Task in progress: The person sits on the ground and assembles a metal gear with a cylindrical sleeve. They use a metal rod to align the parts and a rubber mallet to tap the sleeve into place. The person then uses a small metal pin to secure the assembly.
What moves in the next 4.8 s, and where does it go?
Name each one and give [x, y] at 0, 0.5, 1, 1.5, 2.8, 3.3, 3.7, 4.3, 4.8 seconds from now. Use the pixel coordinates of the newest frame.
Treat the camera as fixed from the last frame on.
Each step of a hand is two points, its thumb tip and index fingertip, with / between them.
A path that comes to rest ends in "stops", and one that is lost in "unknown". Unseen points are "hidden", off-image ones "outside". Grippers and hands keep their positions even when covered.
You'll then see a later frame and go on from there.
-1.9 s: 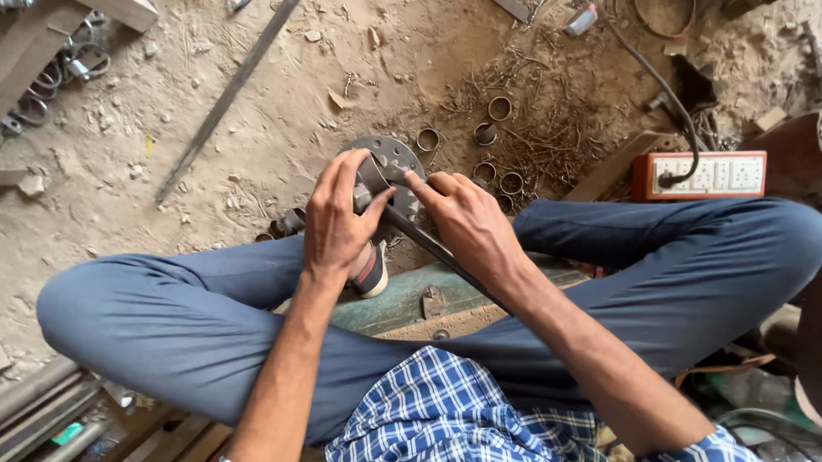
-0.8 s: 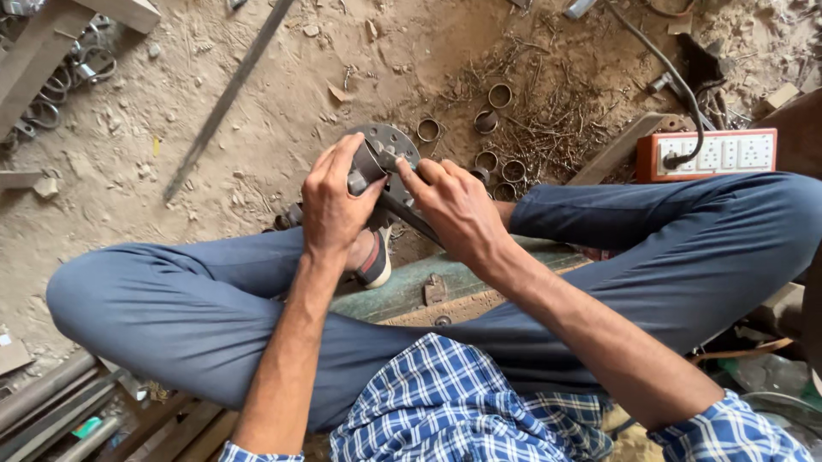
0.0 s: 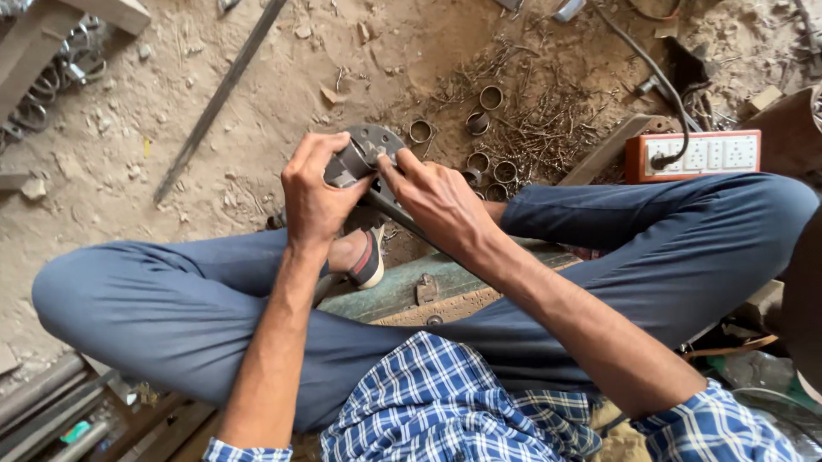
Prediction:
short cylindrical metal sleeve: [356, 159] [347, 165] [352, 153] [360, 153] [360, 167] [332, 139] [343, 143] [356, 155] [363, 154]
flat metal hand file: [381, 160] [379, 162] [379, 151] [389, 147] [389, 135] [372, 172] [308, 145] stops
left hand: [369, 172]/[348, 141] [366, 175]/[341, 137] [369, 176]/[349, 126] [375, 176]/[358, 125] [384, 178]/[348, 147] [357, 156]/[307, 119] [367, 165]/[323, 122] [374, 178]/[348, 131] [378, 181]/[343, 128]
right hand: [411, 196]/[388, 152] [411, 192]/[390, 150] [408, 162]/[402, 149] [419, 146]/[397, 139] [398, 156]/[396, 126] [386, 200]/[376, 159] [377, 145]/[377, 111] [369, 138]/[366, 125] [383, 139]/[380, 130]

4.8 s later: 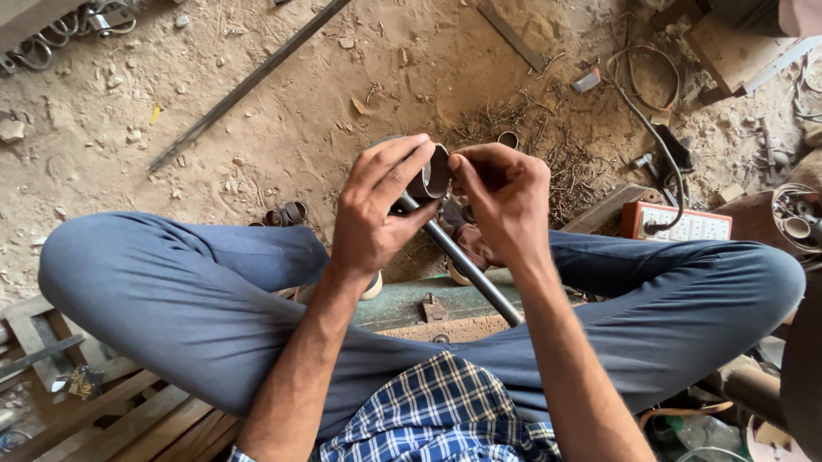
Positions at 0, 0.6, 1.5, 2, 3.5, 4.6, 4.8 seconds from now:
short cylindrical metal sleeve: [433, 171] [443, 175] [418, 169] [432, 192] [429, 209] [425, 201] [431, 211]
left hand: [438, 199]/[431, 143] [440, 198]/[445, 146] [430, 199]/[417, 126] [432, 206]/[448, 152] [426, 214]/[451, 173] [427, 212]/[438, 163] [435, 215]/[453, 177]
right hand: [455, 161]/[452, 152] [457, 154]/[464, 150] [450, 197]/[452, 180] [456, 207]/[454, 212] [442, 234]/[445, 240] [448, 240]/[446, 226] [447, 249]/[449, 242]

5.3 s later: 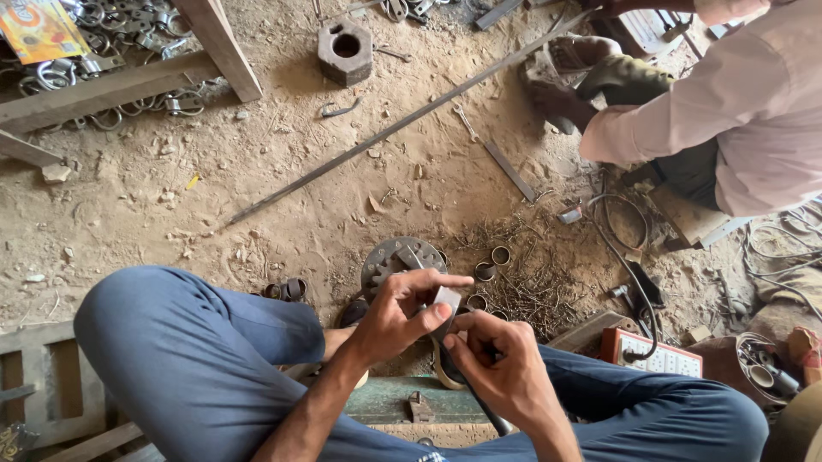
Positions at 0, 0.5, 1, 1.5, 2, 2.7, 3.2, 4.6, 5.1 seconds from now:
short cylindrical metal sleeve: [446, 309] [448, 309] [419, 263] [414, 253] [410, 247] [416, 257] stops
flat metal hand file: [411, 261] [411, 261] [429, 271] [442, 279] [432, 283] [474, 270] [458, 249] [478, 286] [452, 255]
left hand: [450, 310]/[467, 284] [450, 311]/[463, 291] [394, 262]/[425, 236] [424, 276]/[408, 226] [403, 257]/[405, 228] [430, 282]/[410, 233] [436, 276]/[415, 234] [417, 275]/[422, 237] [417, 279]/[424, 234]
right hand: [450, 342]/[453, 340] [464, 335]/[465, 327] [552, 288]/[541, 287] [435, 298]/[437, 265] [432, 298]/[432, 280] [472, 288]/[470, 267] [457, 262]/[451, 245] [475, 283]/[489, 277] [457, 244]/[470, 238]

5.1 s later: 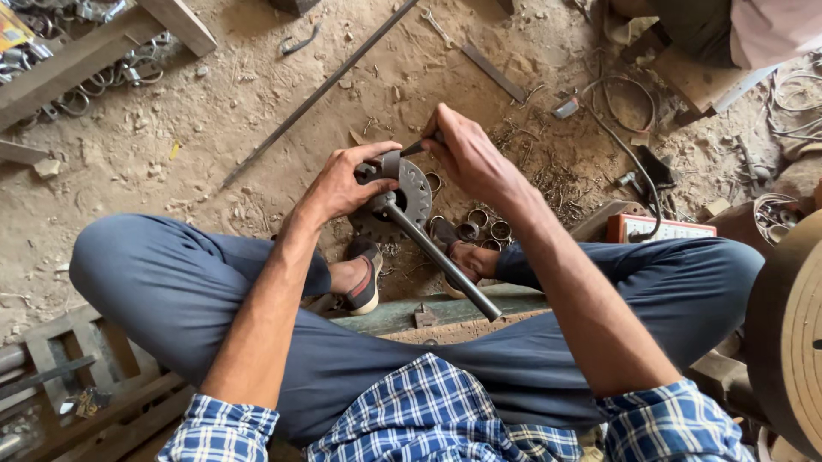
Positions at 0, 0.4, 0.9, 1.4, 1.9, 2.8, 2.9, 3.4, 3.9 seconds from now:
flat metal hand file: [414, 149] [419, 146] [415, 149] [415, 154] [419, 152] [426, 156] [426, 155] [427, 160] [423, 162]
right hand: [422, 141]/[436, 133] [428, 136]/[440, 127] [424, 144]/[435, 138] [421, 149]/[433, 137] [420, 144]/[432, 131] [436, 154]/[444, 147] [435, 155]/[451, 148] [430, 150]/[446, 142] [429, 154]/[442, 146]

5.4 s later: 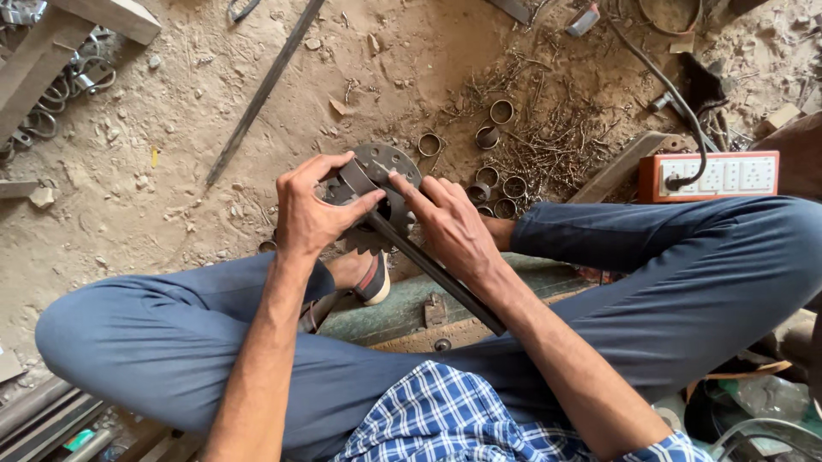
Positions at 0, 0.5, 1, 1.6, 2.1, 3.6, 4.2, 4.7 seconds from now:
short cylindrical metal sleeve: [356, 177] [357, 176] [350, 174] [359, 170] [358, 171] [377, 185] [372, 176] [381, 183]
flat metal hand file: [385, 176] [386, 176] [384, 177] [386, 172] [389, 163] hidden [404, 222] hidden
left hand: [381, 195]/[351, 155] [381, 194]/[354, 151] [371, 192]/[351, 149] [379, 189]/[358, 145] [376, 198]/[361, 142] [370, 230]/[391, 148] [368, 206]/[389, 141] [381, 209]/[408, 163]
right hand: [426, 218]/[397, 168] [430, 211]/[393, 163] [425, 203]/[393, 165] [424, 211]/[393, 164] [420, 185]/[403, 162] [404, 222]/[396, 204] [413, 205]/[406, 191] [404, 240]/[397, 213]

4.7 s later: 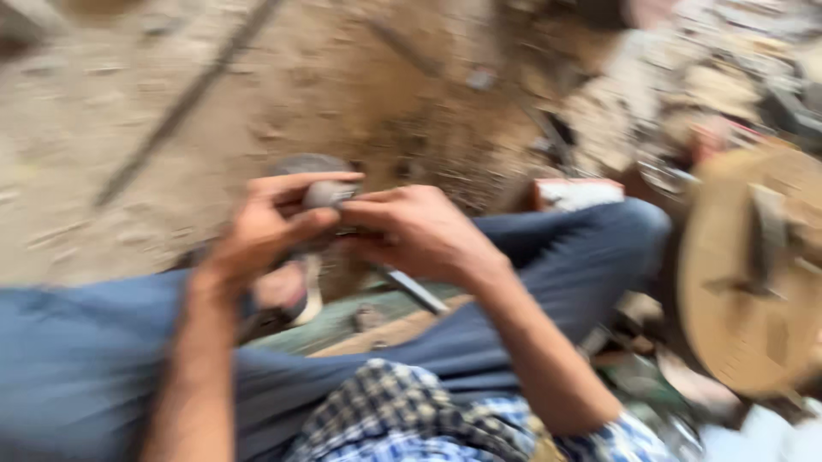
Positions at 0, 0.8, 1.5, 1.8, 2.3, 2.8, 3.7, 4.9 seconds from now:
short cylindrical metal sleeve: [329, 196] [312, 178] [333, 199] [351, 212] [336, 204] [321, 202] [327, 200] [325, 180]
left hand: [332, 219]/[352, 181] [323, 195]/[319, 163] [308, 192]/[348, 189] [336, 216]/[371, 211] [306, 199]/[354, 191] [282, 216]/[334, 154] [282, 207]/[332, 154] [343, 196]/[320, 152]
right hand: [352, 250]/[345, 225] [334, 224]/[335, 195] [357, 239]/[352, 217] [364, 245]/[363, 242] [364, 232]/[366, 224] [341, 251]/[335, 214] [340, 247]/[339, 228] [392, 200]/[387, 179]

